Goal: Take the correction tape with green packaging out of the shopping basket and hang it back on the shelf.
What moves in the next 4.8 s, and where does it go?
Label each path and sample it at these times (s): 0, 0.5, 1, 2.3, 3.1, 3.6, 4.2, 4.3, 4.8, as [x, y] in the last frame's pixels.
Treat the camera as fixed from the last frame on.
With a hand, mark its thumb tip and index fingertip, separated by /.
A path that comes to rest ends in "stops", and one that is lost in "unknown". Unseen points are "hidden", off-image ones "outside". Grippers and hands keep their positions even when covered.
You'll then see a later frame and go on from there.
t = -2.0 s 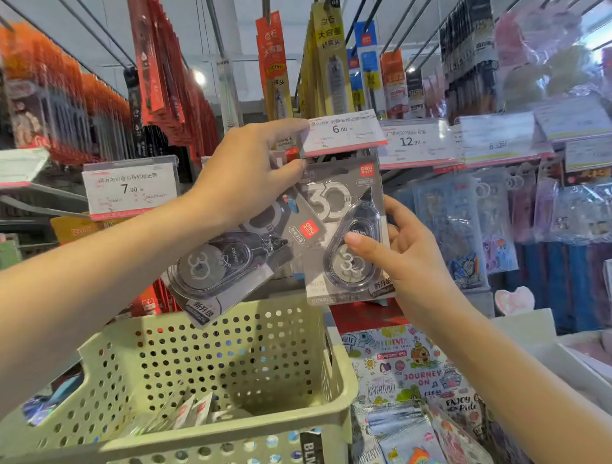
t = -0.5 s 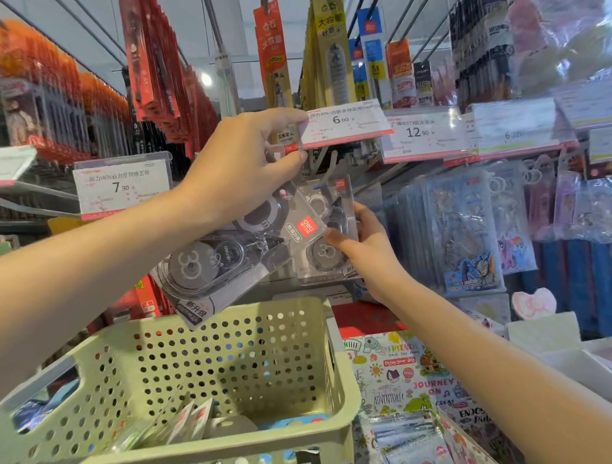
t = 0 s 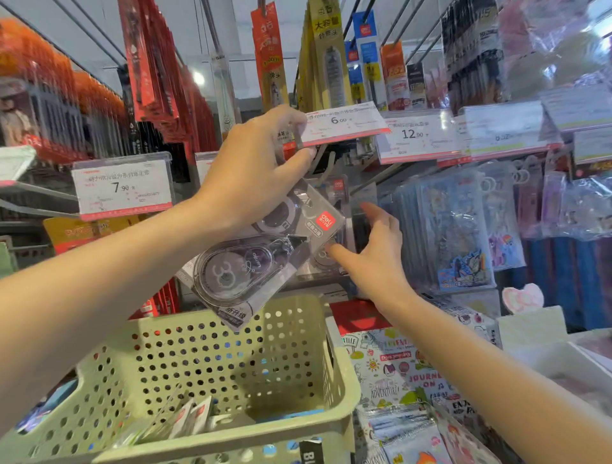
gray correction tape in transparent pack: [330, 228] [339, 199] hidden hidden hidden hidden hidden hidden hidden
gray correction tape in transparent pack: [260, 251] [278, 254] [303, 257] [333, 225] [326, 225] stops
6.00 price tag: [344, 123] [342, 124] [340, 121] [343, 124] [341, 124] [338, 134] stops
left hand: [312, 146]/[314, 122] [318, 144]/[312, 121] [318, 126]/[312, 120] [302, 136]/[304, 140] [299, 140]/[299, 143] [261, 258]/[264, 244] [236, 385]/[233, 373] [237, 395]/[236, 386] [245, 416]/[244, 404]
right hand: [327, 244]/[358, 202] [275, 281]/[285, 255] [315, 257]/[318, 231] [347, 214]/[340, 201] [334, 221]/[340, 204] [281, 268]/[268, 263] [267, 392]/[264, 386] [276, 403]/[273, 398] unknown

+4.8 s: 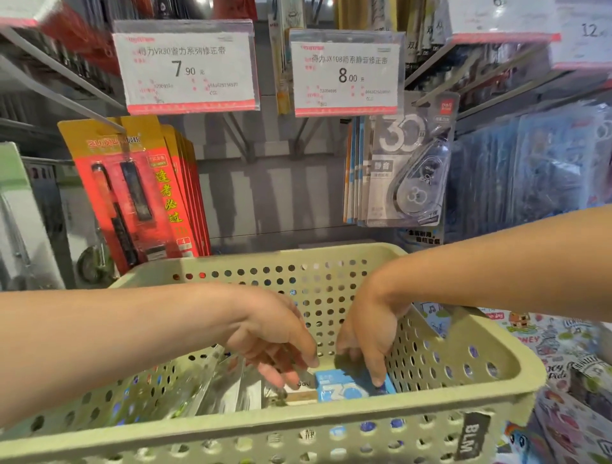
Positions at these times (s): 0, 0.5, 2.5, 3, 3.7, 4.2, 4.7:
gray correction tape in transparent pack: hidden hidden hidden hidden hidden [351, 325] [350, 277]
blue correction tape pack: [358, 374] [359, 373] hidden hidden [244, 311] [228, 289] [222, 277]
left hand: [310, 369]/[309, 357] [315, 356]/[316, 343] unknown

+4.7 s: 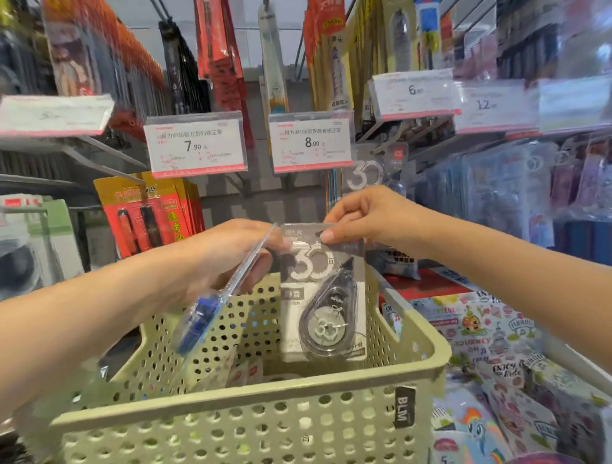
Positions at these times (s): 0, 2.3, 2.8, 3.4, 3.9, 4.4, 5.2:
gray correction tape in transparent pack: [322, 293] [390, 197] [374, 201] [380, 197] [388, 192] hidden hidden
blue correction tape pack: [222, 297] [315, 165] [335, 170] [390, 170] [435, 221] [397, 204] [391, 200]
6.00 price tag: [415, 94] [409, 94] [419, 93] [430, 90] [417, 94] stops
left hand: [296, 246]/[301, 262] [351, 99]/[344, 114] [355, 104]/[358, 111] [376, 116]/[395, 111] [380, 105]/[388, 116] [377, 100]/[383, 117] [379, 101]/[382, 120]
right hand: [319, 244]/[323, 235] [405, 189]/[412, 163] [386, 191]/[393, 170] [375, 205]/[403, 147] [463, 228]/[474, 176] [423, 195]/[422, 162] [411, 191]/[408, 162]

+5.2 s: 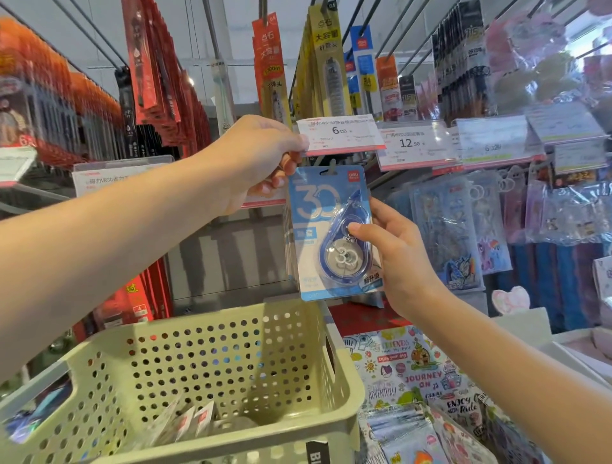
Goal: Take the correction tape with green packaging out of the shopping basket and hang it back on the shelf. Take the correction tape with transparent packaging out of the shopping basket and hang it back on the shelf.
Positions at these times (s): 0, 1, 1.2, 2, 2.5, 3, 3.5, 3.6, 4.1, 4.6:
green correction tape pack: hidden hidden hidden hidden [177, 422] [159, 410] [142, 398] [144, 381] [113, 332] [81, 335]
left hand: [306, 142]/[308, 160] [305, 154]/[304, 173] [298, 199]/[290, 214] [170, 339]/[159, 351] [146, 359]/[142, 359] [129, 369]/[127, 361] [107, 349]/[118, 315] [104, 348]/[116, 308] [74, 362]/[122, 314] [75, 341]/[92, 303]
right hand: [344, 226]/[340, 197] [339, 230]/[356, 190] [330, 229]/[336, 188] [176, 339]/[169, 333] [165, 388]/[171, 387] [156, 440]/[157, 439] [186, 381]/[177, 369] [190, 370]/[182, 360] [169, 323]/[178, 298] [179, 413]/[178, 417]

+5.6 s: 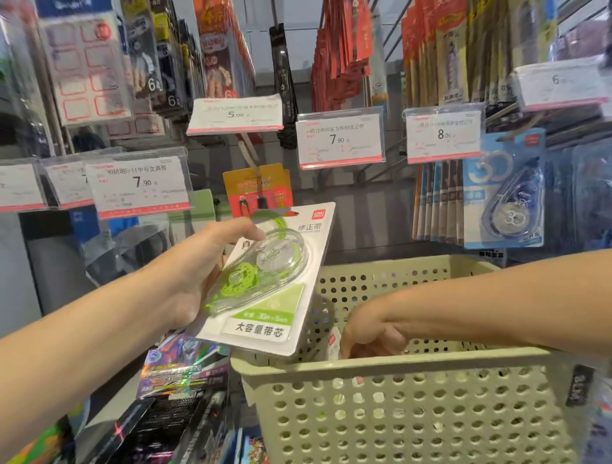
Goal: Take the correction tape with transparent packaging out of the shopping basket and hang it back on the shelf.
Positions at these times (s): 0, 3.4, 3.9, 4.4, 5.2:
green correction tape pack: [268, 277] hidden [284, 222] [346, 219] [384, 194]
green correction tape pack: [330, 346] [332, 215] [330, 215] hidden hidden
7.90 price tag: [339, 139] hidden [343, 137] [353, 127] [353, 127]
right hand: [344, 358]/[348, 371] [357, 192]/[345, 190] [356, 196]/[355, 193] [360, 281]/[329, 222] [394, 219]/[381, 198]

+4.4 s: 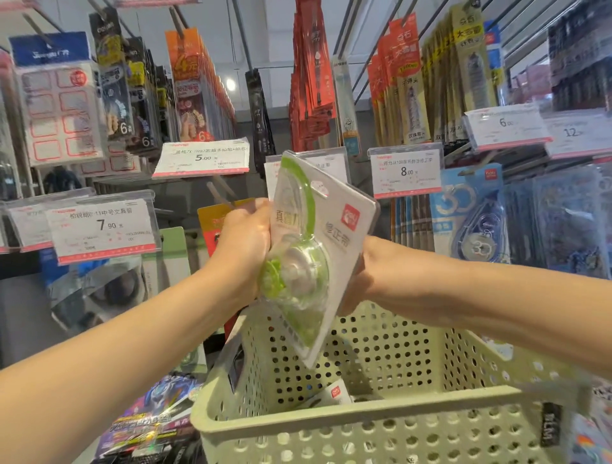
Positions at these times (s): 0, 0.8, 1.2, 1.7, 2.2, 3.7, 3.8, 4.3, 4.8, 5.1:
green correction tape pack: [311, 258] [344, 234] [367, 286] [334, 268] [320, 238] [311, 244] [306, 247] stops
green correction tape pack: [327, 395] [327, 395] [327, 395] [327, 395] [327, 395] [327, 395] [327, 395] [327, 395] [324, 397] [336, 370]
7.90 price tag: [320, 166] [320, 166] [308, 174] [309, 165] [309, 165] [312, 169] stops
left hand: [284, 206]/[296, 211] [286, 206]/[297, 206] [277, 194]/[274, 186] [273, 176]/[267, 180] [274, 174]/[269, 177] [277, 185]/[277, 200] [293, 212]/[289, 225] [323, 345]/[313, 332] [314, 327]/[313, 317] [310, 304]/[305, 291]
right hand: [329, 319]/[299, 258] [358, 257]/[345, 236] [390, 294]/[372, 272] [353, 263]/[343, 251] [340, 235]/[331, 219] [327, 245]/[344, 231] [335, 254]/[344, 231] [346, 405]/[345, 405] [348, 383]/[346, 381] [361, 352]/[349, 352]

